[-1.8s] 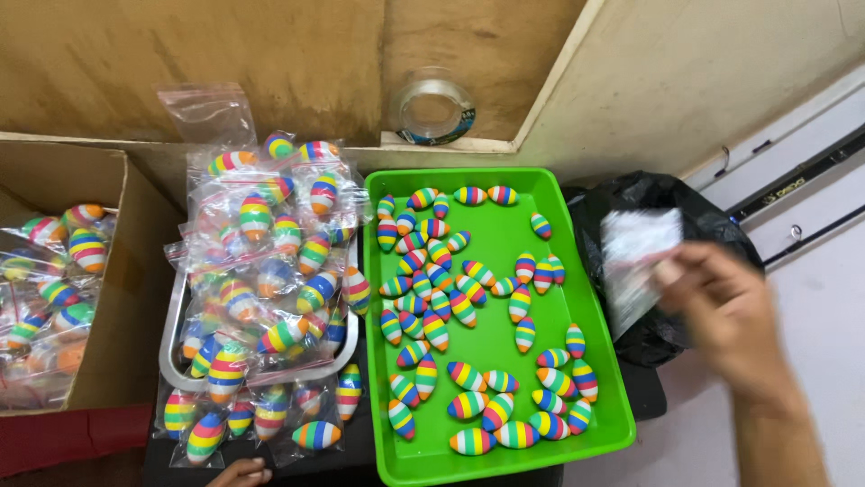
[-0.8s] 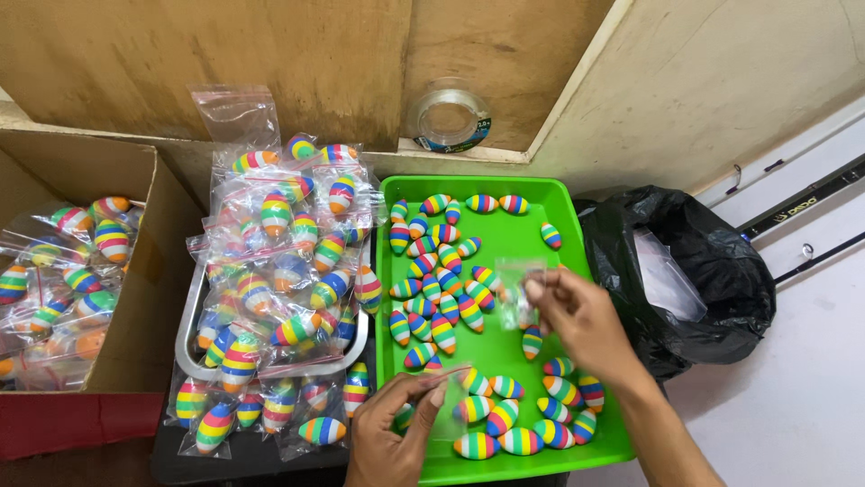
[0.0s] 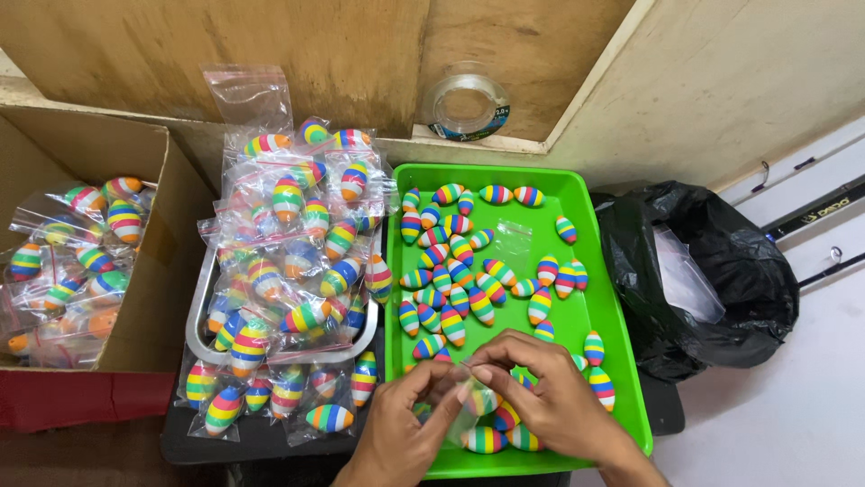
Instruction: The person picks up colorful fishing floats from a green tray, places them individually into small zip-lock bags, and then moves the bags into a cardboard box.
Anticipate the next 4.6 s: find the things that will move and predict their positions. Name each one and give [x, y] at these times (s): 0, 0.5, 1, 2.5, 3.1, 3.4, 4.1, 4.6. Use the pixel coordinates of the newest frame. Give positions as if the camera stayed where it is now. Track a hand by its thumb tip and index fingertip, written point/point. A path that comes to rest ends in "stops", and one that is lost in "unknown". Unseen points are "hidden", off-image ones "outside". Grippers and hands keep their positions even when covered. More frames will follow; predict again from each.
small clear zip-lock bag: [466, 399] [484, 393] [481, 402] [480, 417] [469, 397] [463, 395] [470, 380] [472, 382]
striped fishing float: [491, 288] [491, 288] [491, 288] [491, 288] [491, 288] [491, 288] [522, 351] [482, 373]
left hand: [463, 390]/[466, 376] [471, 397]/[475, 397] [462, 400]/[469, 393] [500, 405]/[494, 379] [497, 411]/[483, 366] [505, 413]/[483, 368] [510, 380]/[482, 357] [510, 389]/[493, 366]
right hand: [476, 370]/[473, 373] [518, 377]/[501, 381] [492, 416]/[496, 407] [491, 449]/[479, 404] [553, 314]/[545, 292] [510, 307]/[494, 279] [530, 368]/[519, 339] [497, 395]/[498, 370]

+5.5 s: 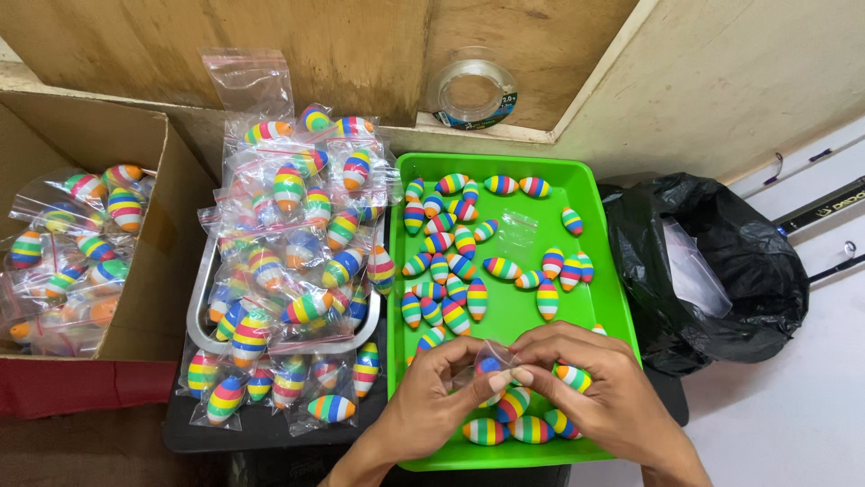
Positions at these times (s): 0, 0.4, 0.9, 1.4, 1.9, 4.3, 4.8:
small clear zip-lock bag: [492, 372] [490, 376] [489, 375] [489, 378] [481, 390] hidden hidden
striped fishing float: [489, 379] [484, 384] [482, 382] [485, 389] [472, 396] hidden hidden
left hand: [505, 377]/[510, 362] [489, 357]/[491, 359] [485, 353]/[488, 356] [491, 366]/[500, 361] [471, 365]/[481, 364] [47, 251]/[20, 237] [280, 342]/[235, 309]
right hand: [518, 375]/[515, 371] [515, 372]/[523, 346] [514, 366]/[522, 344] [501, 366]/[502, 369] [510, 375]/[511, 380] unknown

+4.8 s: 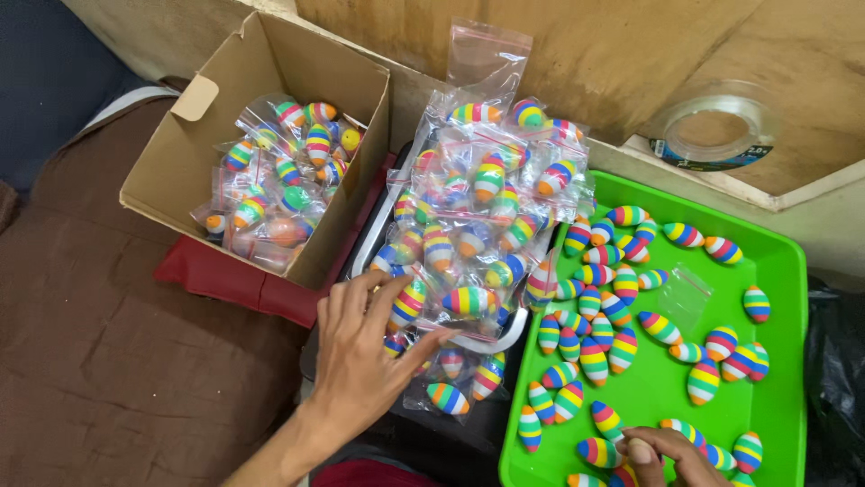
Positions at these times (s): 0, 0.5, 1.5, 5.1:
bagged striped float: [469, 300] [465, 305] [445, 396] [255, 169]
bunch of bagged striped floats: [350, 333] [350, 333] [350, 333] [259, 188]
left hand: [444, 332]/[409, 283] [436, 295]/[431, 296] [422, 382]/[419, 372] [285, 203]/[250, 126]

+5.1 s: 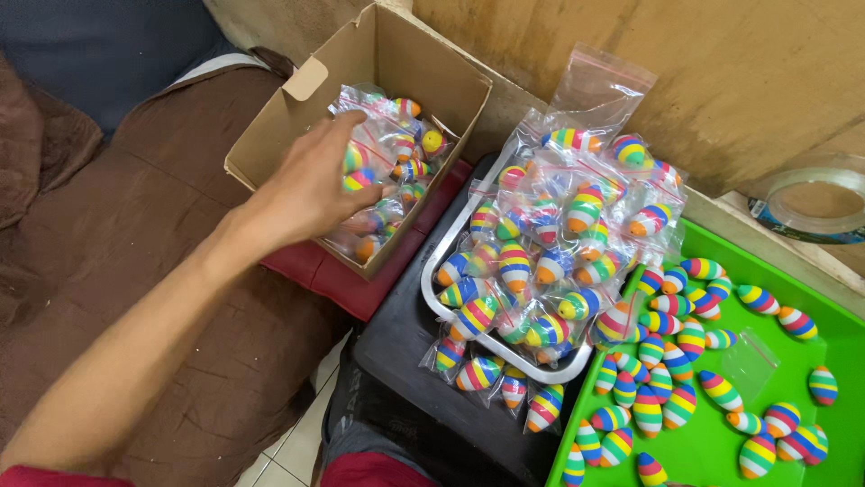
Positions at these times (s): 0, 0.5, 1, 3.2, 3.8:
bunch of bagged striped floats: [359, 177] [345, 188] [342, 208] stops
left hand: [381, 196]/[363, 116] [361, 214]/[342, 191] [449, 394]/[401, 331] [393, 193]/[364, 204] [559, 415]/[510, 381]

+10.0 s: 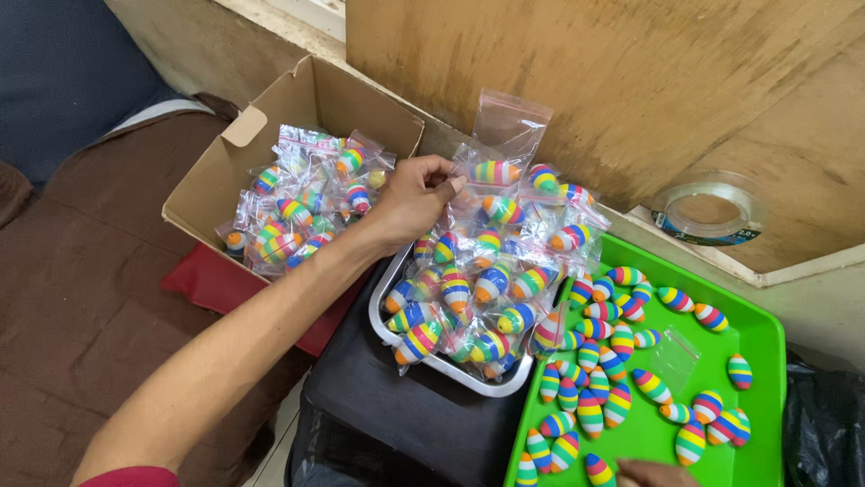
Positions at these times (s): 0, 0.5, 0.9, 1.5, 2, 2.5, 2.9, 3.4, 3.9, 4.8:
bunch of bagged striped floats: [487, 211] [477, 216] [484, 236] [472, 248] [472, 265] [413, 274] [299, 187] [315, 222] stops
left hand: [462, 180]/[465, 181] [460, 179]/[468, 180] [465, 175]/[472, 181] [464, 174]/[478, 183] [455, 190]/[473, 213] [414, 221]/[426, 215] [322, 144]/[326, 146] [362, 202]/[359, 160] [368, 217]/[367, 174] [388, 178]/[395, 126]
right hand: [620, 466]/[616, 452] [497, 243]/[502, 201] [512, 245]/[499, 222] [504, 251]/[496, 246] [491, 293]/[472, 299] [508, 356]/[506, 346] [582, 389]/[579, 383] [614, 407]/[609, 399] [606, 412]/[599, 407] [606, 408]/[600, 404]

